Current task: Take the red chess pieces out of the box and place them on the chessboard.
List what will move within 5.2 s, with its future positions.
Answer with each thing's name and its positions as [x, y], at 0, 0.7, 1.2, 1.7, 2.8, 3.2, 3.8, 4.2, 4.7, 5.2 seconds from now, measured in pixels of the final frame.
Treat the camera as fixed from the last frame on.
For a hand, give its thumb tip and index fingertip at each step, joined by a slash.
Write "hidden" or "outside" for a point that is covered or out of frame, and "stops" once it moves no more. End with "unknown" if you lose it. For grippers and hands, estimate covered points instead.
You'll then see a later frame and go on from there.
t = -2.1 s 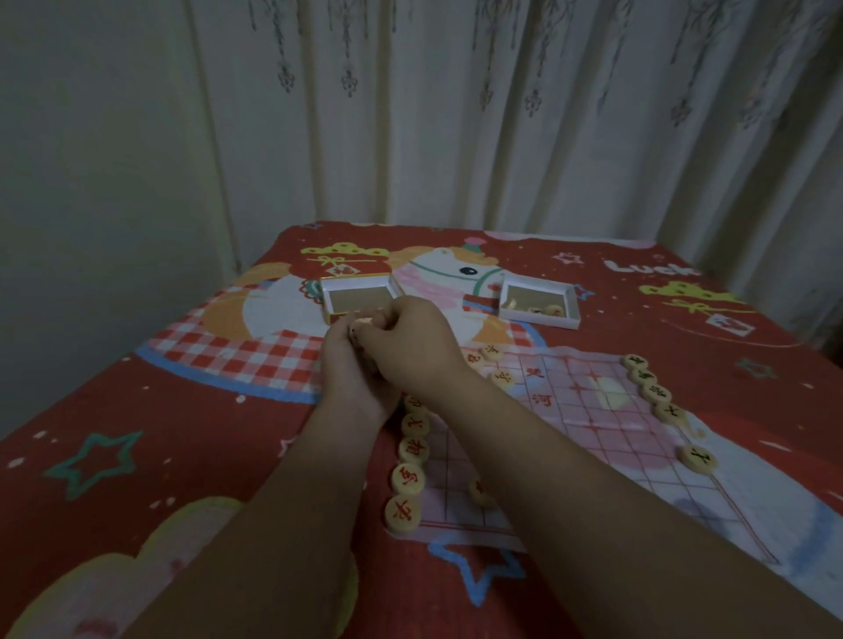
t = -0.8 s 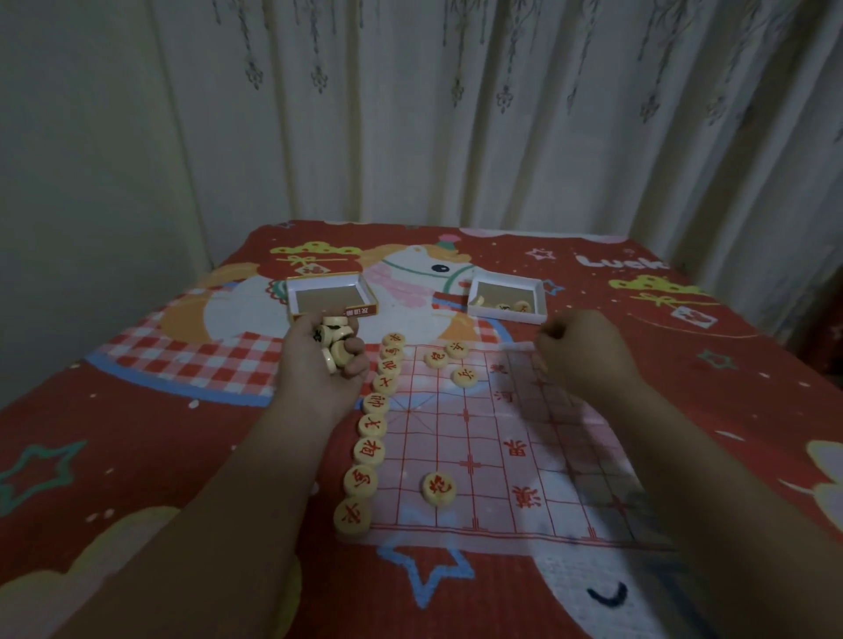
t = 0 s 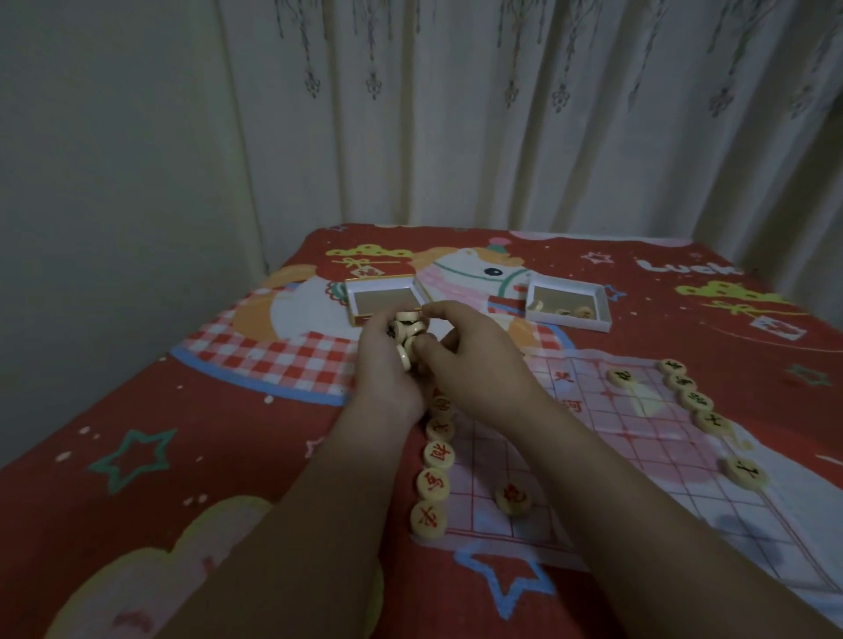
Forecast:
handful of black-marked chess pieces: [407, 337] [423, 329] [426, 343] [401, 341] [664, 443] [674, 449] [673, 452] [680, 455] stops
black chariot chess piece: hidden [428, 308] [437, 308] [567, 341] [841, 582] stops
black soldier chess piece: hidden hidden hidden hidden hidden hidden [698, 448] [704, 449] [717, 437] [789, 410]
left hand: [408, 310]/[421, 317] [416, 289]/[445, 294] [426, 303]/[439, 317] [411, 314]/[407, 320] [652, 394]/[696, 410] [670, 397]/[708, 416] [651, 396]/[706, 419] [659, 397]/[708, 421] stops
right hand: [422, 331]/[414, 305] [432, 305]/[428, 304] [450, 314]/[440, 345] [574, 332]/[567, 353] [822, 538]/[834, 579] [753, 434]/[762, 453] [720, 453]/[702, 439] [716, 455]/[701, 448] [729, 417]/[716, 446] [803, 395]/[791, 429]

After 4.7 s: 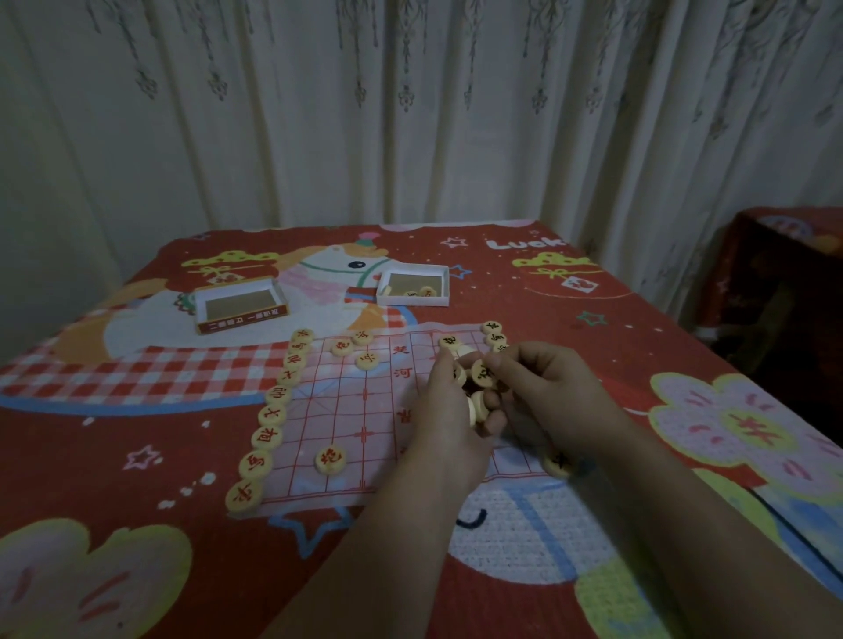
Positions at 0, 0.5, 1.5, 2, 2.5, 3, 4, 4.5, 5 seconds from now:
handful of black-marked chess pieces: [470, 394] [471, 394] [407, 372] [406, 376] [422, 379] [418, 377] [401, 380] stops
black soldier chess piece: [483, 374] [541, 345] [484, 397] [458, 423] stops
black soldier chess piece: hidden hidden hidden hidden [439, 387] [436, 389] [472, 443] [468, 469] [468, 469]
left hand: [454, 351]/[487, 362] [451, 350]/[485, 359] [379, 335]/[412, 332] [379, 340]/[412, 337] [395, 336]/[436, 341] [389, 336]/[425, 339] [372, 346]/[405, 345] [369, 345]/[405, 343] [378, 346]/[409, 342]
right hand: [491, 357]/[489, 382] [551, 331]/[547, 359] [488, 378]/[485, 390] [460, 393]/[457, 407] [445, 395]/[424, 365] [449, 385]/[445, 390] [471, 426]/[471, 426] [476, 402]/[454, 403] [470, 381]/[451, 369]

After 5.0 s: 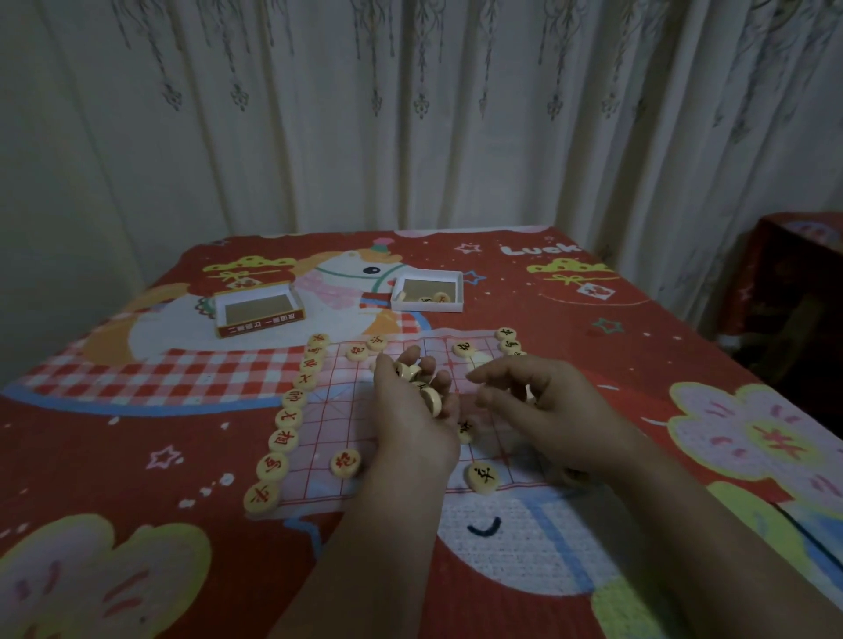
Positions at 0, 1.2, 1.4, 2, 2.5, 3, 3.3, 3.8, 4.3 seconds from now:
handful of black-marked chess pieces: [420, 386] [428, 373] [428, 367] [428, 362] [399, 370] [398, 370] [410, 372] [415, 369] [420, 367]
black soldier chess piece: hidden [442, 401] [445, 399] [440, 399] [503, 348] [459, 392] [464, 386] stops
black general chess piece: hidden hidden hidden hidden hidden hidden hidden [420, 351] [520, 350]
left hand: [393, 351]/[424, 348] [399, 343]/[432, 335] [402, 337]/[435, 330] [403, 333]/[440, 327] [370, 348]/[401, 333] [367, 351]/[400, 336] [376, 348]/[416, 334] [392, 331]/[451, 341] [388, 341]/[427, 332]
right hand: [484, 387]/[466, 375] [476, 401]/[446, 394] [471, 380]/[456, 377] [446, 403]/[439, 394] [507, 346]/[508, 341] [455, 382]/[457, 386] [459, 335]/[448, 335] [421, 352]/[410, 344] [528, 348]/[534, 357]

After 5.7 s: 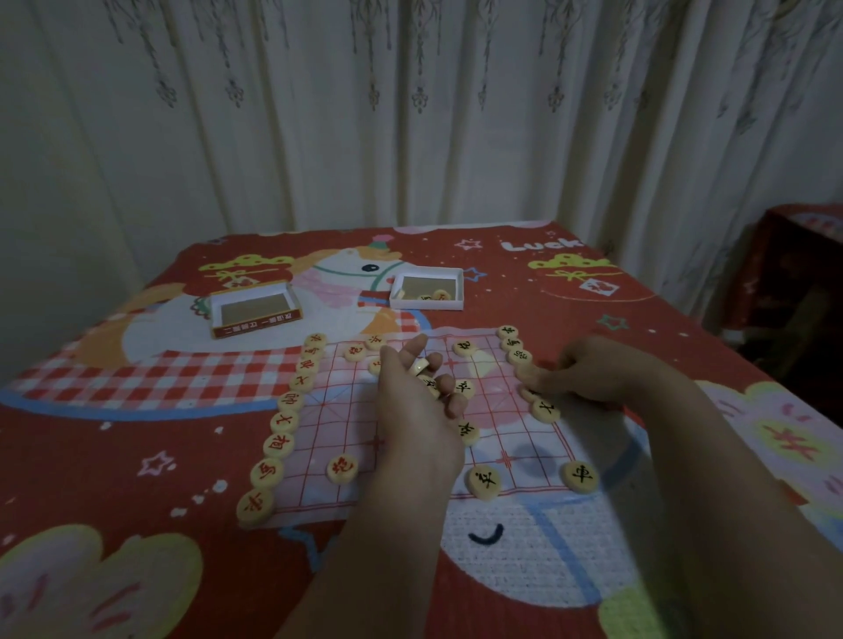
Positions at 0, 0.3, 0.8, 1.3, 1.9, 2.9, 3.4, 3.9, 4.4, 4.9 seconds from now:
black soldier chess piece: hidden [430, 385] [435, 385] [432, 386] [434, 383] [502, 341] [455, 363] hidden hidden hidden
black cannon chess piece: hidden [418, 366] [423, 365] [421, 366] [422, 366] [401, 375] [405, 379] [419, 367] [437, 346] [444, 336]
left hand: [389, 345]/[429, 338] [393, 346]/[431, 337] [406, 348]/[434, 336] [401, 348]/[433, 336] [405, 346]/[437, 334] [393, 346]/[397, 334] [396, 348]/[401, 340] [405, 346]/[417, 329] [420, 328]/[436, 316] [447, 336]/[441, 316]
right hand: [523, 381]/[566, 390] [528, 366]/[566, 382] [534, 402]/[566, 392] [539, 404]/[572, 391] [528, 366]/[557, 364] [506, 334]/[510, 347] [452, 350]/[462, 353] [460, 328]/[458, 343] [445, 338]/[435, 354] [456, 330]/[450, 339]

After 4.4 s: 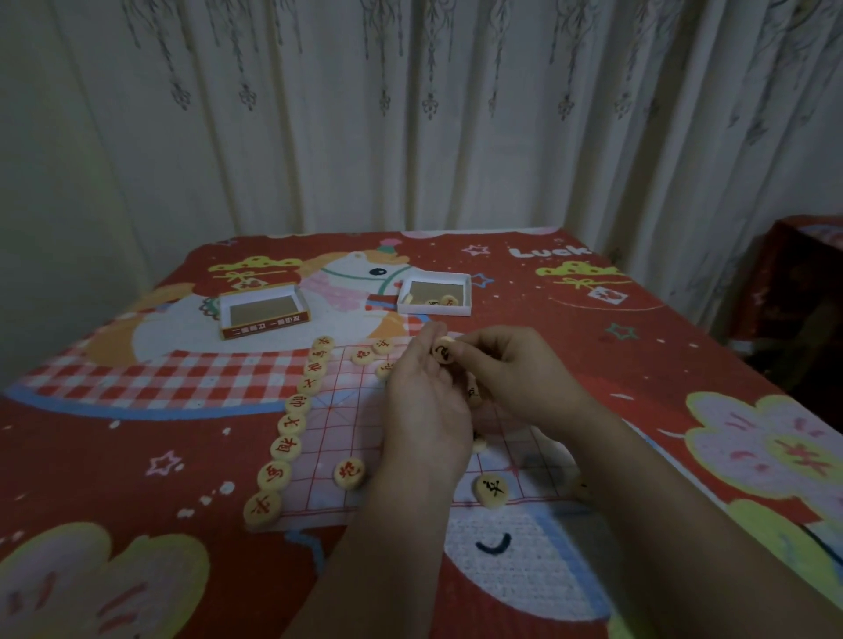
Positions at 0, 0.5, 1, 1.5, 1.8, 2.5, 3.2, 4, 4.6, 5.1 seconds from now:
black cannon chess piece: [445, 352] [452, 342] [519, 345] [520, 455] stops
left hand: [429, 334]/[444, 322] [456, 342]/[450, 322] [430, 355]/[433, 339] [427, 354]/[430, 340] [429, 352]/[430, 338] [420, 349]/[426, 333] [417, 338]/[424, 327] [470, 300]/[454, 293] [477, 303]/[454, 306] [474, 302]/[454, 310]
right hand: [454, 344]/[444, 360] [465, 336]/[458, 345] [524, 336]/[532, 353] [518, 440]/[518, 440] [512, 400]/[518, 409] [495, 334]/[489, 344] [553, 308]/[541, 286] [535, 300]/[526, 309] [532, 299]/[525, 314] [535, 298]/[532, 325]

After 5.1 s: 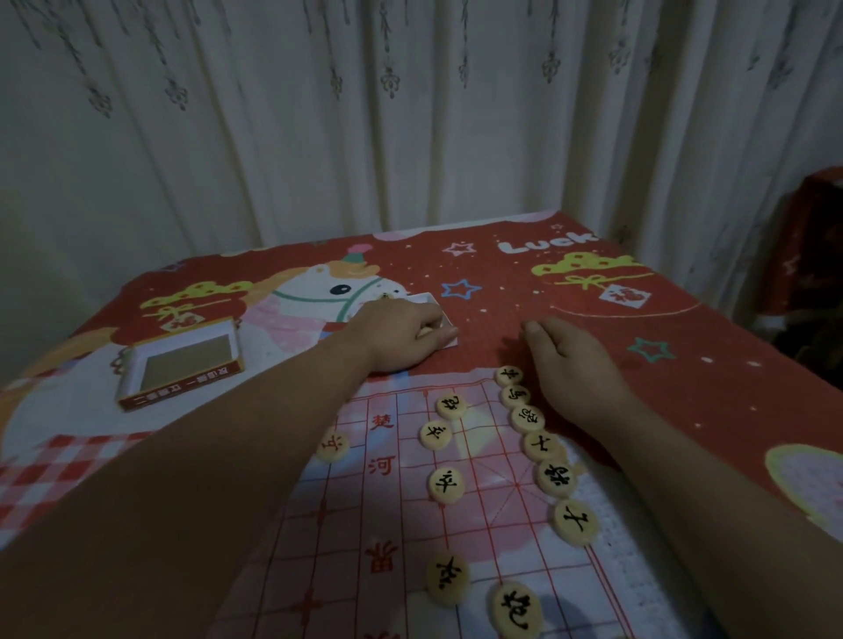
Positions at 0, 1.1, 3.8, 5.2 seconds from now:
white cardboard box tray: [415, 323] [412, 328] [343, 360] [343, 360]
handful of red-marked chess pieces: hidden [414, 308] [216, 547] [290, 513]
left hand: [453, 326]/[427, 339] [441, 297]/[423, 320] [179, 500]/[202, 484] [264, 462]/[282, 414]
right hand: [531, 320]/[531, 356] [529, 320]/[534, 358] [431, 382]/[445, 375] [259, 482]/[255, 464]

